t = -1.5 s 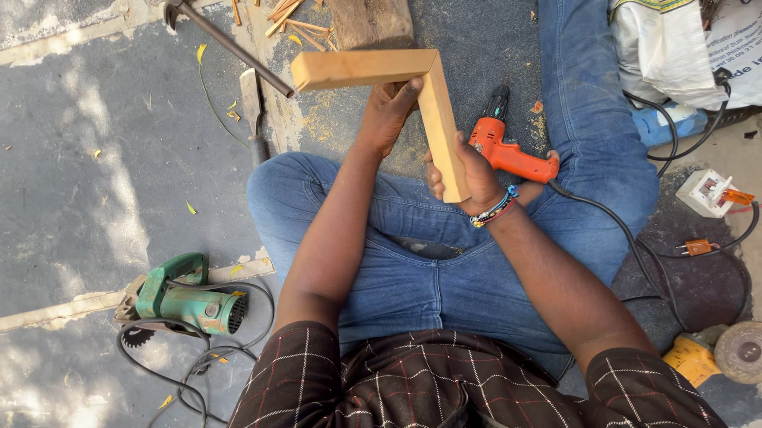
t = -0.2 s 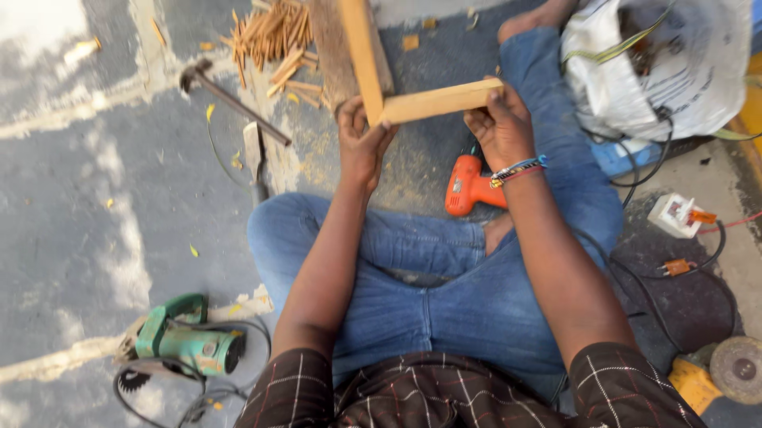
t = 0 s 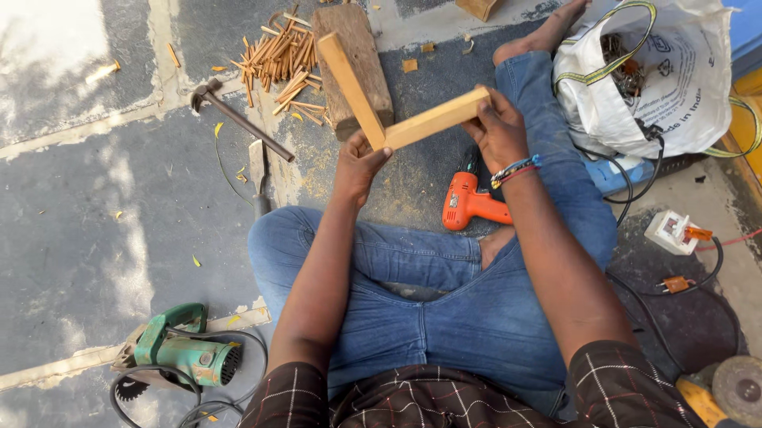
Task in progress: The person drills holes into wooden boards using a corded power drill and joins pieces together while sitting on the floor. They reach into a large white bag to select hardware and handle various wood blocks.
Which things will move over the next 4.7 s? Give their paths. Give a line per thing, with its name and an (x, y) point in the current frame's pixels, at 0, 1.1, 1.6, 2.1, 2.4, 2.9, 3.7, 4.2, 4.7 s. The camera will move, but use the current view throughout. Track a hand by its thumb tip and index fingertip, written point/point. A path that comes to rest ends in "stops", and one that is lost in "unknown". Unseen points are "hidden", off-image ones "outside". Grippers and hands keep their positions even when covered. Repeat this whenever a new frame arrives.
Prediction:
L-shaped wooden corner piece: (391, 131) (390, 146) (394, 151) (394, 155) (397, 154) (392, 139) (363, 120) (374, 150) (379, 147)
left hand: (389, 150)/(383, 130) (373, 154)/(378, 141) (379, 160)/(382, 144) (390, 173)/(375, 138) (392, 172)/(384, 138) (384, 156)/(379, 125) (339, 120)/(348, 105) (338, 130)/(329, 116) (322, 142)/(321, 139)
right hand: (483, 103)/(476, 91) (472, 150)/(466, 131) (463, 153)/(462, 135) (463, 144)/(462, 135) (466, 142)/(465, 133) (459, 143)/(447, 143) (412, 163)/(399, 183) (443, 125)/(459, 103) (440, 136)/(450, 110)

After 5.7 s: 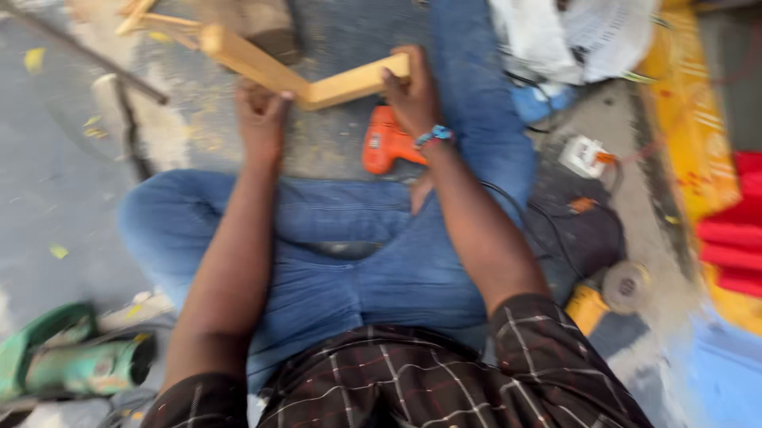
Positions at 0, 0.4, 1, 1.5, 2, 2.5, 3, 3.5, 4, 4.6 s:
L-shaped wooden corner piece: (307, 92) (293, 107) (305, 104) (331, 101) (320, 93) (324, 97) (326, 100) (329, 103) (348, 100) (352, 136)
left hand: (292, 97)/(270, 83) (290, 96)/(252, 57) (316, 103)/(290, 75) (318, 91)/(301, 83) (321, 98)/(298, 84) (312, 111)/(300, 95) (306, 123)/(289, 96) (320, 123)/(313, 108) (333, 95)/(342, 101) (305, 83)/(313, 101)
right hand: (387, 73)/(400, 55) (387, 85)/(380, 98) (384, 97)/(374, 100) (398, 92)/(420, 59) (383, 106)/(419, 45) (382, 109)/(378, 80) (390, 98)/(389, 71) (385, 95)/(377, 55) (433, 15)/outside (403, 34)/(397, 56)

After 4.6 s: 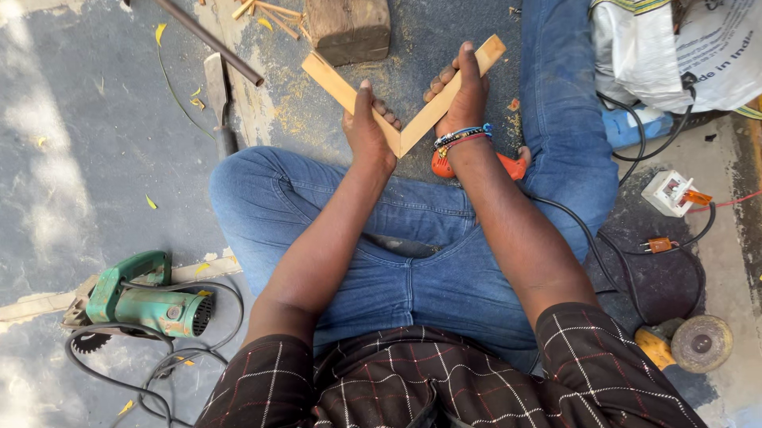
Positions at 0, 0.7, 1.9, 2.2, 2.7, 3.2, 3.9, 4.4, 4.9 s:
L-shaped wooden corner piece: (401, 140) (398, 131) (392, 116) (399, 125) (341, 93) (328, 98) (391, 76) (414, 39) (414, 34)
left hand: (365, 82)/(370, 101) (371, 75)/(370, 80) (360, 78)/(373, 76) (330, 68)/(362, 83) (302, 58)/(315, 30) (289, 64)/(334, 66) (361, 74)/(336, 60) (370, 91)/(371, 88) (347, 92)/(344, 55)
right hand: (471, 47)/(460, 67) (474, 56)/(451, 71) (446, 59)/(443, 55) (410, 95)/(418, 87) (380, 112)/(360, 126) (362, 125)/(364, 127) (389, 117)/(400, 84) (427, 83)/(435, 49) (437, 83)/(440, 43)

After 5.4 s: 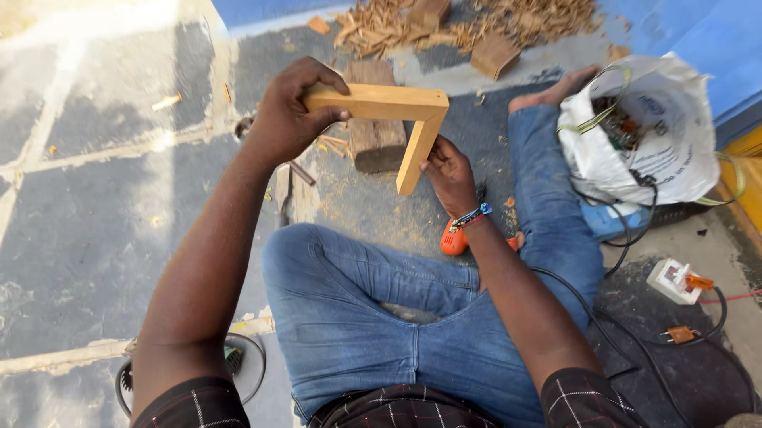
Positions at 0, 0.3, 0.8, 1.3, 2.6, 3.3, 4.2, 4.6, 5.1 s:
L-shaped wooden corner piece: (423, 109) (441, 37) outside outside (386, 198) (420, 181) (613, 154) (741, 159) (757, 237)
left hand: (353, 116)/(345, 93) (265, 104)/(259, 90) (323, 191)/(310, 183) (329, 192)/(321, 183) (354, 219)/(351, 208) (414, 230)/(407, 222) (528, 302)/(542, 290) (621, 339)/(645, 318) (630, 345)/(647, 322)
right hand: (421, 164)/(426, 134) (442, 113)/(448, 83) (447, 71)/(450, 35) (434, 83)/(437, 48) (405, 211)/(402, 211) (405, 213)/(409, 206) (588, 195)/(608, 167) (720, 196)/(746, 170) (756, 237)/outside

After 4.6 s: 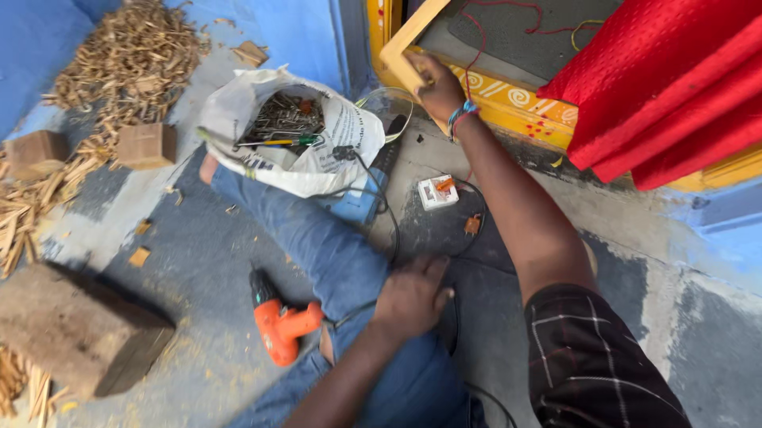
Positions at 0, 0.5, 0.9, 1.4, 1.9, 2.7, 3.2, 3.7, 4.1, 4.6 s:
L-shaped wooden corner piece: (400, 50) (474, 73) (541, 65) (436, 56) (446, 71) hidden hidden hidden (419, 94) (369, 367)
left hand: (451, 295)/(450, 259) (460, 293)/(455, 259) (461, 295)/(457, 263) (463, 290)/(458, 265) (464, 294)/(459, 273) (466, 299)/(459, 281) (468, 308)/(462, 282) (475, 313)/(466, 290) (464, 314)/(460, 289) (318, 358)/(281, 310)
right hand: (417, 88)/(411, 56) (473, 74)/(477, 54) (550, 96)/(549, 72) (457, 75)/(447, 56) (447, 71)/(457, 64) (454, 71)/(464, 66) unknown

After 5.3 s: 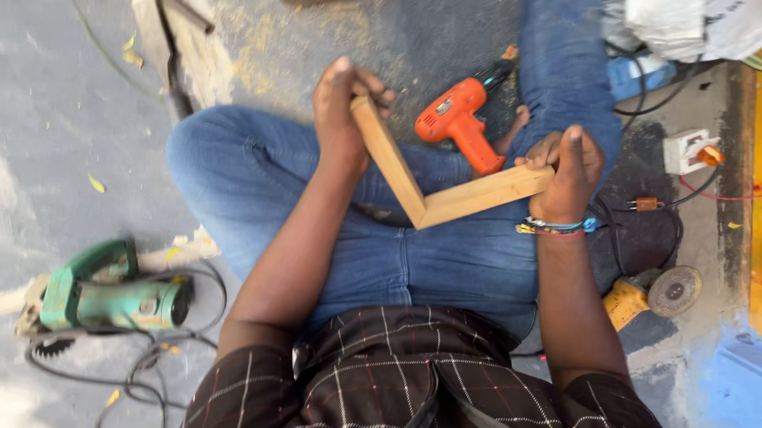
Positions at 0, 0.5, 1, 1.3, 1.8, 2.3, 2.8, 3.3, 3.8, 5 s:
L-shaped wooden corner piece: (426, 208) (410, 193) (415, 207) (417, 208) (418, 184) (710, 75) outside outside outside outside
left hand: (342, 58)/(362, 76) (339, 45)/(355, 67) (342, 60)/(357, 80) (337, 66)/(353, 87) (367, 15)/(387, 43) (658, 100)/(664, 78) (655, 189)/(676, 167) (666, 183)/(682, 166) (669, 183)/(689, 165) (659, 165)/(676, 155)
right hand: (579, 124)/(556, 154) (537, 88)/(531, 125) (521, 106)/(521, 138) (508, 107)/(511, 137) (479, 187)/(487, 157) (698, 140)/(732, 111) outside outside outside (745, 64)/outside

